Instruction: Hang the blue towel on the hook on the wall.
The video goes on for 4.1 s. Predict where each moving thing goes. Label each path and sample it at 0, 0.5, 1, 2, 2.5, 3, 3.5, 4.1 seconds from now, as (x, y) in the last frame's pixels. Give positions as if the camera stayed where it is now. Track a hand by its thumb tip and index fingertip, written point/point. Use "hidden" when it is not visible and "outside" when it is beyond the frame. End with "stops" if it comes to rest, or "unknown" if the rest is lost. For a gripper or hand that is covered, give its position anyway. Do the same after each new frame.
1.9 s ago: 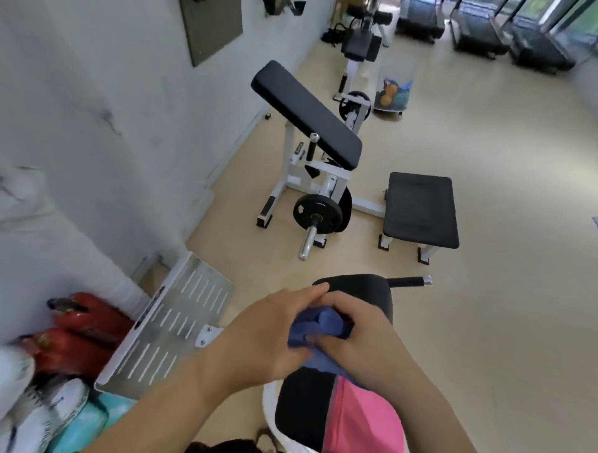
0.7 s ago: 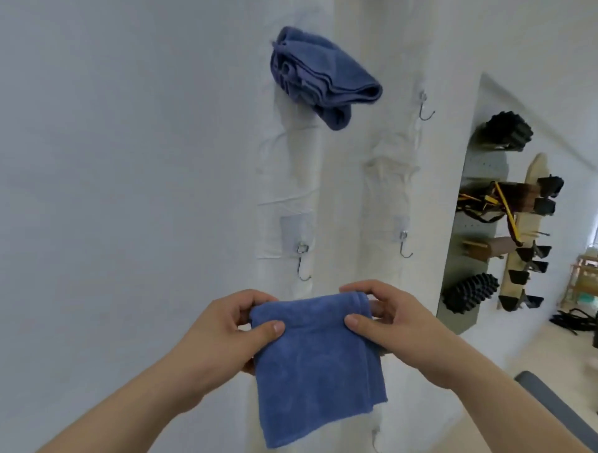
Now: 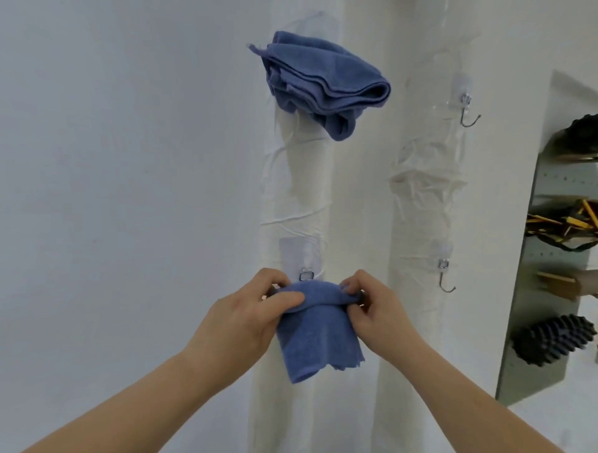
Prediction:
left hand: (277, 306)/(299, 296) (322, 331)/(305, 311) (314, 349)/(305, 297) (298, 348)/(296, 309) (313, 339)/(308, 302) (294, 327)/(297, 296) outside unknown
right hand: (361, 312)/(347, 302) (328, 325)/(325, 297) (331, 330)/(312, 304) (317, 348)/(315, 304) (315, 339)/(303, 294) (336, 308)/(321, 273) outside unknown

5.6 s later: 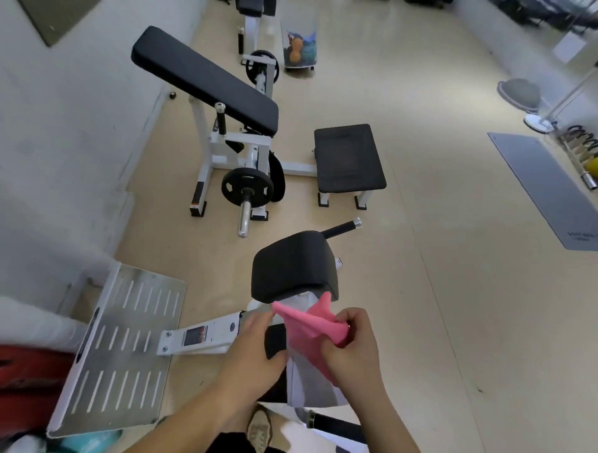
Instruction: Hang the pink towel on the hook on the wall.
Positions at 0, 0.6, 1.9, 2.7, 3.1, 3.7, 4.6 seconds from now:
pink towel: (313, 332) (68, 324) outside outside outside outside outside
left hand: (287, 351)/(284, 310) (82, 297)/(77, 286) unknown
right hand: (324, 340)/(333, 325) (93, 289)/(91, 256) outside outside outside outside outside

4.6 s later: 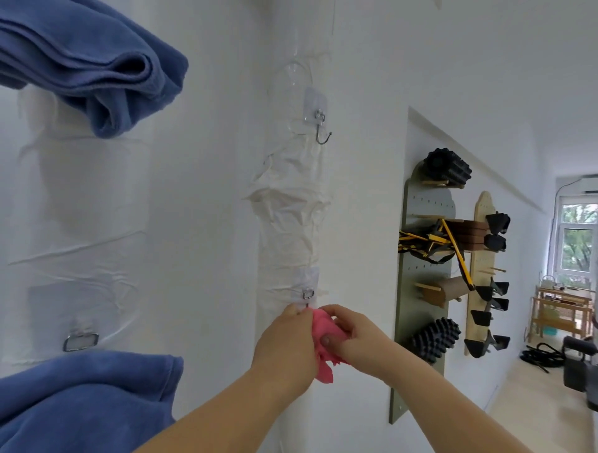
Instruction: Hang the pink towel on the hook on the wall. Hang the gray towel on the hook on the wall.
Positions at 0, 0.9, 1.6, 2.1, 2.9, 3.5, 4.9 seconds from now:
pink towel: (325, 341) (338, 335) hidden hidden hidden hidden (294, 361)
left hand: (320, 342)/(333, 332) (348, 351)/(361, 337) unknown
right hand: (330, 339)/(314, 321) (358, 337)/(348, 321) unknown

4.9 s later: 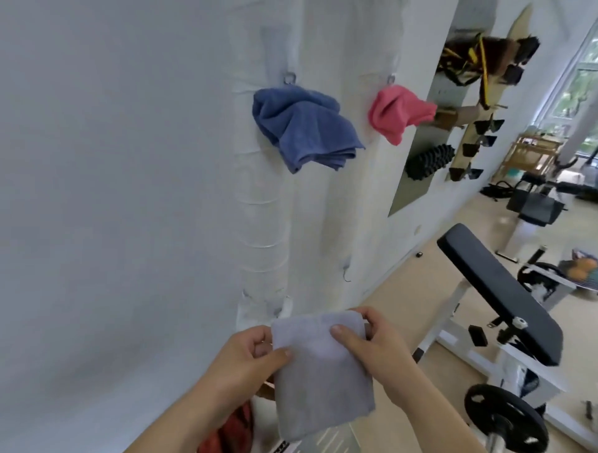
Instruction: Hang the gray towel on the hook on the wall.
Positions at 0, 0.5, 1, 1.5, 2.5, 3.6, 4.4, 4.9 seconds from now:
gray towel: (320, 374) (307, 342) (285, 325) (284, 335) (288, 329) (289, 330) (285, 328) (288, 340)
left hand: (287, 352)/(289, 351) (277, 334)/(280, 322) (258, 327)/(266, 321) (270, 364)/(270, 342) (288, 337)/(273, 319) (282, 326)/(275, 317) (271, 330)/(270, 324) (281, 360)/(274, 334)
right hand: (332, 327)/(341, 319) (313, 314)/(312, 310) (300, 308)/(296, 305) (289, 311)/(293, 315) (291, 339)/(284, 317) (287, 330)/(280, 308) (289, 313)/(290, 308) (296, 323)/(292, 328)

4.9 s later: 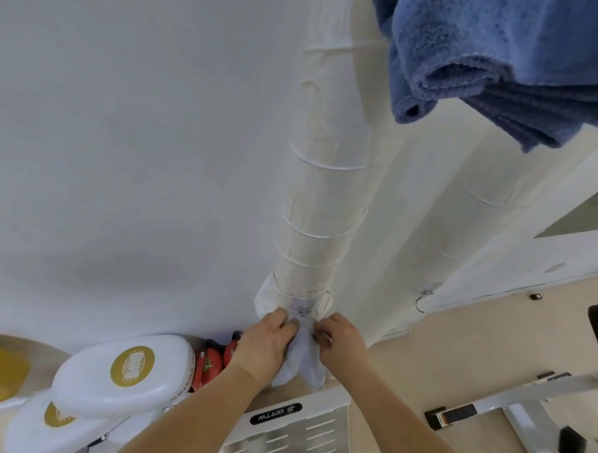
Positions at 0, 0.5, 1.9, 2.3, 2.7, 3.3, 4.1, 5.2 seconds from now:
gray towel: (303, 353) (307, 351) (306, 341) (299, 347) (307, 353) (307, 353) (303, 332) (303, 332)
left hand: (285, 372)/(291, 337) (291, 358)/(291, 339) (291, 333)/(295, 320) (282, 315)/(285, 314) (284, 321)/(286, 331) (285, 318)/(288, 323) (296, 370)/(303, 358) unknown
right hand: (323, 337)/(316, 339) (306, 343)/(314, 334) (315, 335)/(318, 317) (314, 320)/(313, 321) (316, 326)/(308, 323) (321, 320)/(317, 316) (337, 350)/(334, 348) unknown

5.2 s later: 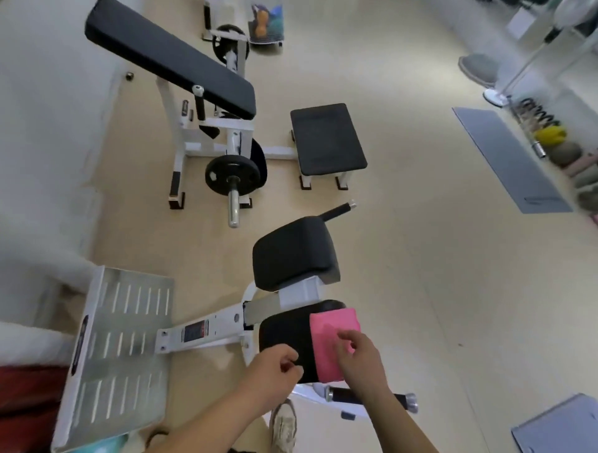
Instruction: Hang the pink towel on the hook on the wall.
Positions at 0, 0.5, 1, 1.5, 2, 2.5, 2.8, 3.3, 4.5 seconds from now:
pink towel: (332, 341) (342, 337) (251, 328) outside outside outside outside outside outside
left hand: (300, 367)/(299, 356) (336, 358)/(324, 350) (252, 334)/(254, 332) outside outside outside outside outside outside
right hand: (337, 336)/(335, 334) (354, 342)/(348, 332) (260, 322)/(240, 296) outside outside outside outside outside outside

